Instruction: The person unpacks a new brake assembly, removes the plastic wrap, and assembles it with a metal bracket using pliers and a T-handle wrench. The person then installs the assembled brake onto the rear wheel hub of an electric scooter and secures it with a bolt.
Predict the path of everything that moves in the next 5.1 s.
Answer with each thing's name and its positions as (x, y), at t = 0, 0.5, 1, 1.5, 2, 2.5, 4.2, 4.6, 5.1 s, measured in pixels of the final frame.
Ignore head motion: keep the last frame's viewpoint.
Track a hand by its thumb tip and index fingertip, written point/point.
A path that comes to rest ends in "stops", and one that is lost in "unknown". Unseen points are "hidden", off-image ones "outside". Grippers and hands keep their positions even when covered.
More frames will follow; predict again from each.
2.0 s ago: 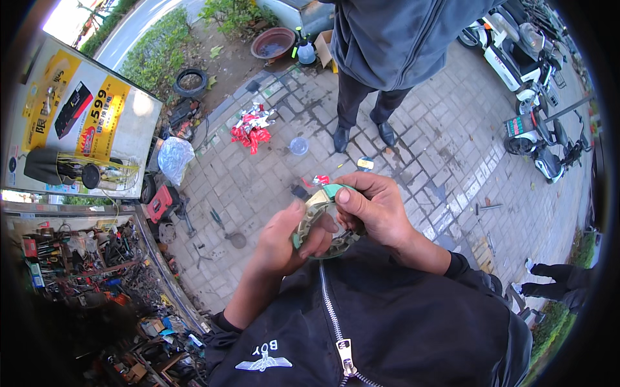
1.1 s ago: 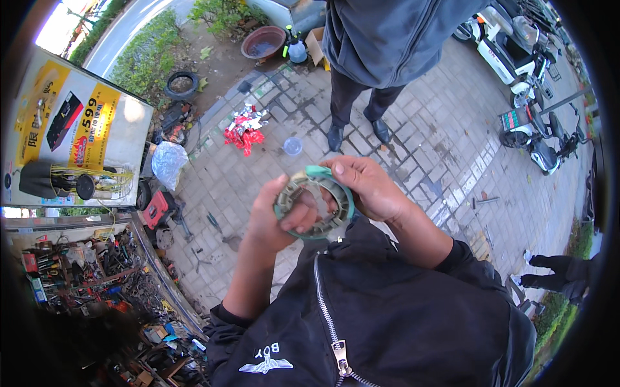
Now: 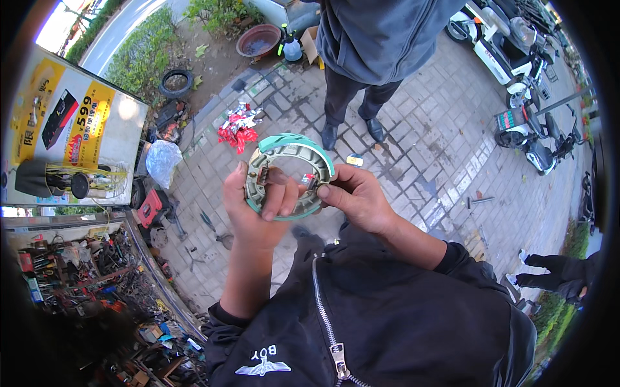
green brake shoe ring: (289, 177) (307, 183) (307, 205) (289, 244) (257, 240) (198, 230) (184, 242) (220, 239) (233, 242)
left hand: (235, 164)/(281, 180) (256, 186)/(288, 176) (278, 199)/(288, 187) (274, 240)/(277, 236) (244, 237)/(248, 231) (191, 247)/(196, 237) (188, 239)/(190, 237) (224, 237)/(225, 235) (234, 243)/(237, 240)
right hand: (320, 189)/(313, 185) (345, 190)/(343, 176) (334, 194)/(318, 175) (300, 236)/(293, 227) (261, 235)/(261, 225) (197, 217)/(203, 214) (180, 249)/(183, 244) (216, 245)/(219, 241) (232, 246)/(231, 244)

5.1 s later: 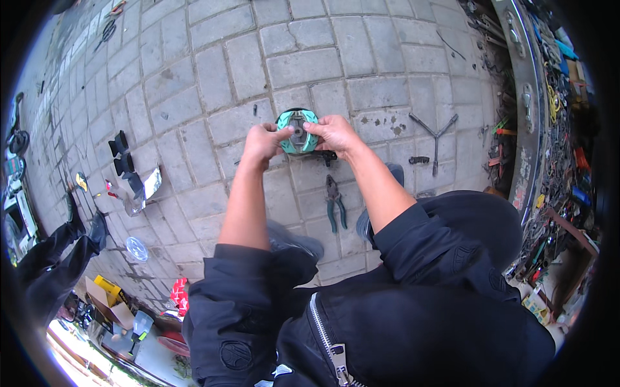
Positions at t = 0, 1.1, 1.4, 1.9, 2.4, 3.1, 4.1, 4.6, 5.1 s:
green-handled pliers: (334, 201) (334, 201) (334, 201) (334, 201) (334, 201) (334, 201) (337, 208) (329, 112) (316, 118)
left hand: (293, 127)/(285, 132) (292, 131)/(282, 134) (292, 132)/(282, 136) (289, 133)/(281, 135) (285, 135)/(278, 135) (296, 139)/(275, 118) (314, 148)/(275, 119) stops
right hand: (303, 123)/(306, 130) (297, 128)/(306, 130) (299, 130)/(308, 133) (302, 129)/(307, 131) (306, 129)/(309, 130) (313, 130)/(325, 129) (334, 220)/(348, 212) (351, 124)/(331, 98) (339, 126)/(319, 106)

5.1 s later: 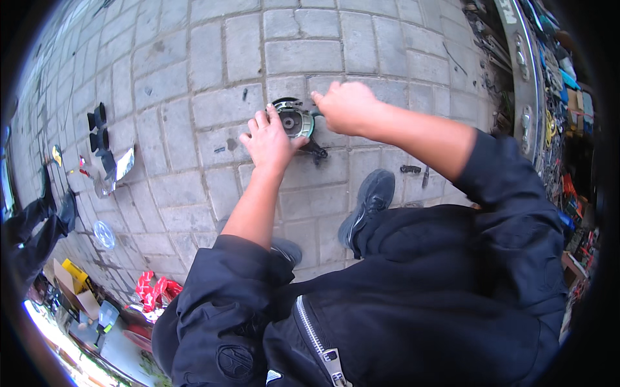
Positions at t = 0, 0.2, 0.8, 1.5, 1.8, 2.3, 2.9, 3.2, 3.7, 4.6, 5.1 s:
green brake shoe ring: (293, 124) (292, 121) (291, 122) (288, 123) (288, 123) (288, 123) (282, 125) (278, 124) (314, 82) hidden hidden
black round brake backing plate: (290, 122) (290, 122) (290, 122) (290, 122) (290, 122) (290, 122) (285, 125) (282, 124) (330, 89) (307, 102) (307, 102)
green-handled pliers: (312, 109) (309, 91) (309, 117) (308, 149) (302, 158) (342, 123) (354, 98) (354, 98) (363, 69) (373, 64) (373, 64)
small metal brake lever arm: (411, 169) (411, 169) (411, 169) (411, 169) (411, 169) (411, 169) (411, 169) (411, 169) (411, 169) (410, 169) (410, 156)
left hand: (303, 144)/(267, 108) (302, 143)/(267, 107) (301, 143)/(268, 108) (264, 132)/(254, 121) (258, 125)/(249, 119) (255, 124)/(250, 129) (328, 149)/(299, 162) (321, 149)/(303, 161) (304, 123)/(317, 136) (254, 109)/(230, 107) (291, 136)/(285, 137)
right hand: (335, 120)/(316, 97) (333, 104)/(329, 92) (314, 110)/(308, 97) (334, 162)/(313, 134) (329, 172)/(307, 145) (355, 144)/(352, 110) (390, 81)/(396, 61) (373, 119)/(379, 102) (367, 86)/(376, 73) (404, 180)/(407, 170) (406, 157)/(407, 155)

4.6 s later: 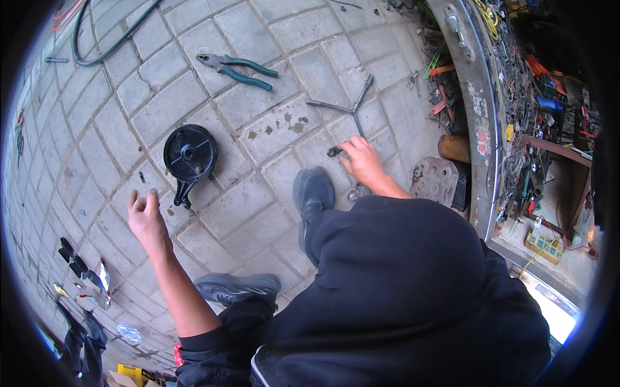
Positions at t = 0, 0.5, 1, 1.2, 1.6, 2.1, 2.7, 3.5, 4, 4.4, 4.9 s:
small metal brake lever arm: (336, 152) (328, 139) (215, 183) (213, 181) (212, 178) (212, 177) (211, 177) hidden hidden hidden hidden
left hand: (152, 189)/(140, 193) (194, 193)/(195, 193) (234, 182)/(241, 189) (228, 177)/(236, 182) (226, 174)/(233, 178) (223, 174)/(233, 179) (224, 173)/(232, 181) (231, 174)/(235, 180) (232, 180)/(235, 180) stops
right hand: (343, 159)/(341, 148) (331, 137)/(332, 133) (228, 165)/(231, 165) (254, 161)/(258, 166) (269, 166)/(273, 174) (303, 122)/(306, 118) (298, 123)/(298, 116) (210, 172)/(211, 163) stops

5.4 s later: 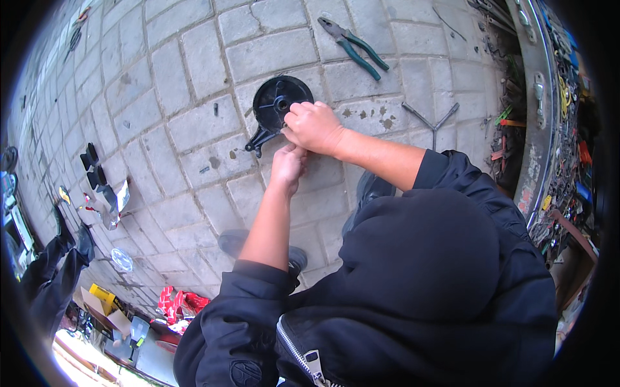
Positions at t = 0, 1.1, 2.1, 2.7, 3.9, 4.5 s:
Y-shaped socket wrench: (433, 129) (433, 129) (441, 122) (353, 122) (318, 137) (304, 134)
small metal brake lever arm: hidden (287, 138) (286, 135) (305, 127) stops
left hand: (304, 147)/(306, 148) (297, 143)/(303, 147) (295, 139)/(298, 144) (308, 130)/(314, 142) stops
right hand: (290, 129)/(294, 126) (294, 129)/(307, 125) (437, 139)/(442, 138) (363, 129)/(355, 110) (333, 138)/(328, 134) (304, 135)/(312, 133)

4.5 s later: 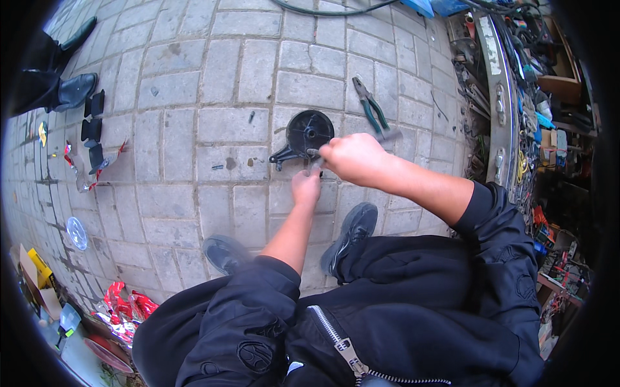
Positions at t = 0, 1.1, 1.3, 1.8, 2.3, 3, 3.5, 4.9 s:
Y-shaped socket wrench: (339, 157) (331, 150) (335, 156) (328, 157) (333, 156) (346, 142) (335, 141) (340, 171)
right hand: (332, 159)/(335, 160) (316, 157)/(319, 153) (311, 159)/(312, 149) (311, 160)/(309, 149) (310, 158)/(310, 148) (319, 151)/(338, 127) (338, 154)/(332, 145) (332, 171)/(335, 164)

